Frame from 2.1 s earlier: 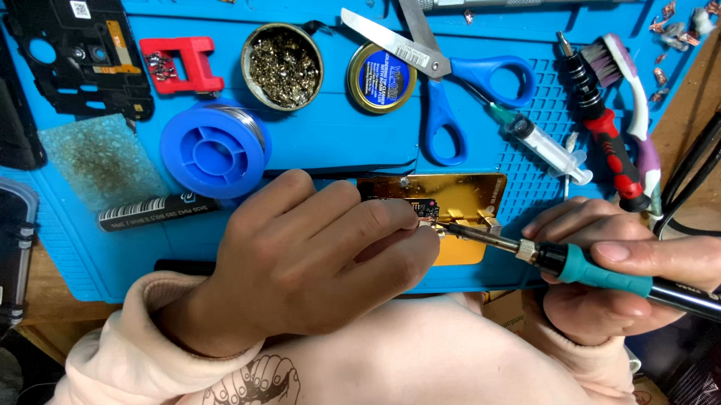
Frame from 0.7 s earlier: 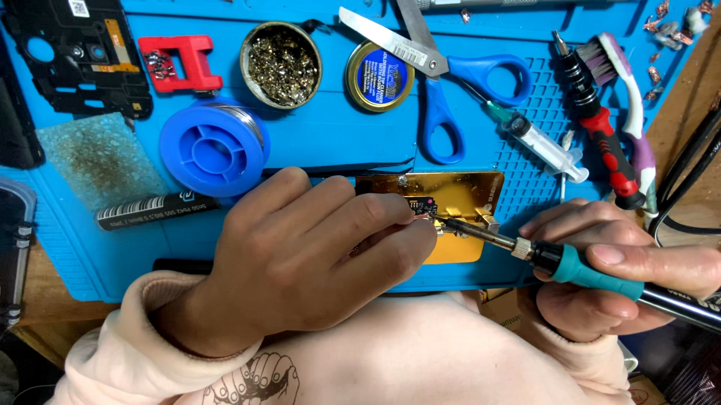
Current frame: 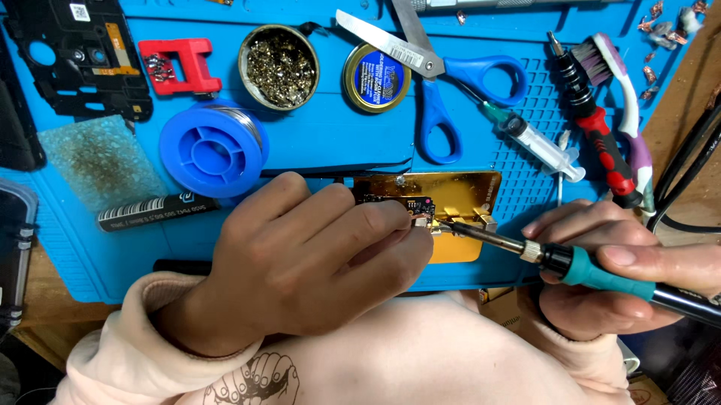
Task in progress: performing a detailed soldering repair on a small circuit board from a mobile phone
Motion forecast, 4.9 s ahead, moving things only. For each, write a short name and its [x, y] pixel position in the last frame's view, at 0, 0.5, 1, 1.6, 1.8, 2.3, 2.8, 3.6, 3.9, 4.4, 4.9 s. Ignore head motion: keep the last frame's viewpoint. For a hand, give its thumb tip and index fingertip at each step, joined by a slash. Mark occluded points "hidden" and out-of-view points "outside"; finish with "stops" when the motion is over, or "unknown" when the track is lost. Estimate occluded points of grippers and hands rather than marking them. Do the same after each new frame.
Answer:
soldering iron with teal grip: [581, 268] [571, 265] [571, 266] [570, 267] [571, 267] [564, 268] [563, 269] [640, 262] [625, 269] [577, 264] [575, 262]
left hand: [417, 225]/[419, 237] [418, 226]/[419, 235] [423, 227]/[422, 237] [424, 228]/[426, 231] [426, 228]/[425, 232] [422, 229]/[424, 227] [426, 232]/[428, 225] [424, 222]/[425, 213] [432, 239]/[421, 211] [423, 224]/[412, 206] [418, 216]/[416, 203]
right hand: [639, 317]/[561, 264] [638, 307]/[606, 249] [629, 311]/[608, 250] [628, 313]/[612, 253] [628, 313]/[612, 253] [610, 298]/[588, 249] [611, 293]/[585, 257] [702, 320]/[666, 253] [677, 321]/[645, 264] [633, 314]/[591, 249] [636, 313]/[597, 247]

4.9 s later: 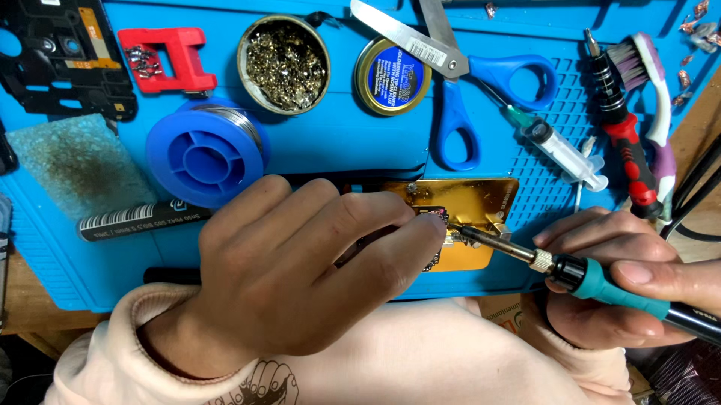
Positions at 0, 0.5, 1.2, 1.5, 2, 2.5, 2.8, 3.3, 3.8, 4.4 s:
soldering iron with teal grip: [595, 280] [616, 279] [596, 279] [589, 277] [590, 279] [591, 279] [597, 285] [650, 317] [678, 345] [686, 301]
black magnifying glass: [173, 276] [173, 276] [173, 276] [173, 276] [173, 276] [173, 276] [173, 276] [173, 276] [173, 276] [367, 331]
left hand: [436, 237]/[434, 224] [442, 232]/[445, 231] [448, 248]/[447, 248] [449, 249]/[449, 243] [445, 245]/[453, 238] [442, 240]/[452, 240] [447, 246]/[456, 242] [320, 284]/[325, 280] [209, 330]/[175, 312] outside/[296, 374]
right hand: [661, 339]/[619, 264] [688, 339]/[649, 269] [660, 336]/[628, 264] [645, 319]/[608, 258] [639, 318]/[634, 262] [639, 318]/[634, 262] [652, 323]/[639, 268] [667, 362]/[691, 324] outside/[675, 354] [691, 377]/[630, 265]

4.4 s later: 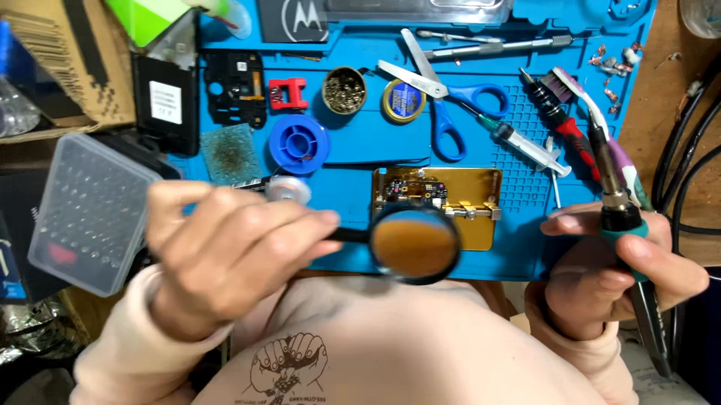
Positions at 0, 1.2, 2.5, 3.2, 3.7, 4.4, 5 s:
soldering iron with teal grip: [625, 234] [620, 234] [608, 249] [604, 244] [602, 244] stops
black magnifying glass: [381, 239] [436, 308] [429, 234] [427, 223] stops
left hand: [341, 242]/[335, 214] [325, 273]/[354, 261] [376, 211]/[372, 203] [377, 210]/[370, 194] [380, 207]/[370, 194] [379, 210]/[370, 194] [382, 214]/[371, 198]
right hand: [624, 277]/[594, 226] [623, 287]/[620, 242] [632, 301]/[603, 257] [628, 296]/[613, 255] [628, 296]/[610, 253] [625, 294]/[609, 253] [623, 292]/[605, 250]

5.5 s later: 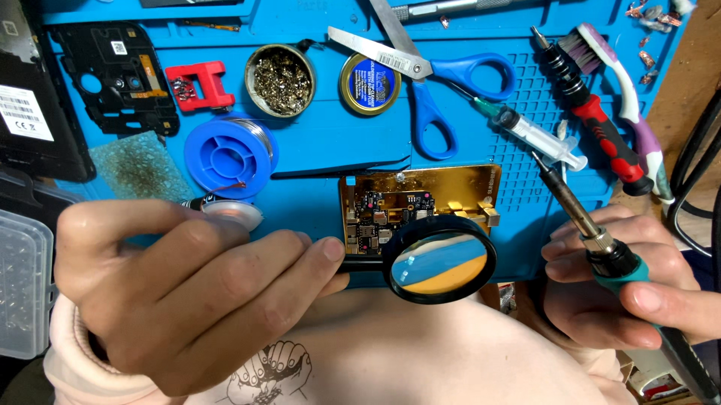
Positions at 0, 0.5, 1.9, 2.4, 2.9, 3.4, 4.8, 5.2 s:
black magnifying glass: [406, 261] [406, 261] [404, 260] [404, 265] [403, 266] [403, 268] [405, 290] [404, 291]
left hand: [345, 264]/[328, 245] [344, 264]/[327, 244] [343, 268]/[322, 247] [343, 273]/[324, 251] [349, 277]/[326, 254] [348, 274]/[324, 254] [319, 287]/[317, 275] [323, 292]/[318, 279]

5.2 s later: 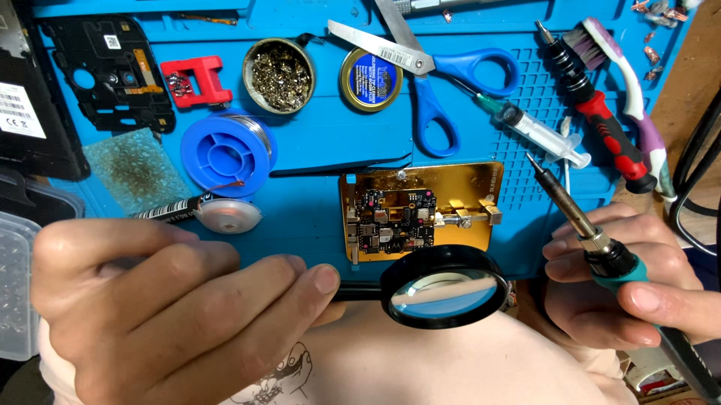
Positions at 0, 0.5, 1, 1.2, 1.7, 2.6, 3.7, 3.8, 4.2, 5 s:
soldering iron with teal grip: [621, 271] [620, 271] [620, 272] [618, 272] [619, 271] [617, 271] [631, 289] [629, 286] [619, 284] [612, 276]
black magnifying glass: [408, 288] [408, 287] [409, 279] [408, 278] [408, 277] [407, 277] [377, 295] [379, 297] [381, 293] [381, 290]
left hand: [325, 289]/[320, 276] [326, 290]/[320, 274] [328, 278]/[322, 265] [333, 274]/[324, 264] [329, 272]/[323, 266] [326, 270]/[320, 264] [325, 283]/[319, 280] [323, 291]/[320, 286] [327, 282]/[321, 281] [332, 291]/[323, 279]
right hand: [653, 341]/[630, 288] [650, 340]/[627, 288] [651, 339]/[629, 289] [651, 339]/[628, 287] [652, 339]/[630, 290] [650, 336]/[627, 289] [663, 350]/[609, 278] [664, 349]/[631, 281] [665, 349]/[640, 284] [661, 345]/[633, 282]

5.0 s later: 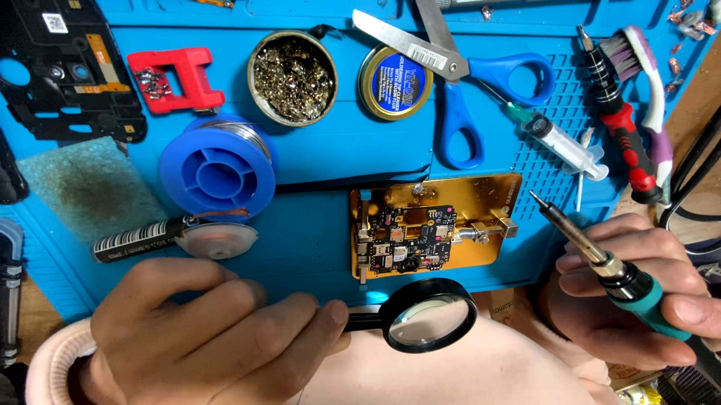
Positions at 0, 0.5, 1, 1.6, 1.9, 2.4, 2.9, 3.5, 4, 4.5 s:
soldering iron with teal grip: [639, 295] [637, 293] [638, 290] [663, 349] [660, 342] [648, 350] outside outside outside outside
black magnifying glass: [397, 318] [393, 315] [367, 297] outside outside outside stops
stained blue cleaning sponge: [89, 188] [89, 188] [89, 188] [89, 188] [89, 188] [89, 188] [102, 233] [401, 317] [419, 277] [407, 302]
left hand: [343, 326]/[331, 312] [351, 330]/[334, 309] [317, 321]/[291, 296] outside outside/[136, 388] [1, 233]/[44, 223] outside outside/[317, 375] [300, 399]/[364, 319] outside/[358, 356]
right hand: [693, 368]/[663, 302] [674, 359]/[662, 301] [643, 335]/[615, 278] outside/[702, 337] [667, 394]/[697, 328] [661, 398]/[682, 329] outside outside outside outside

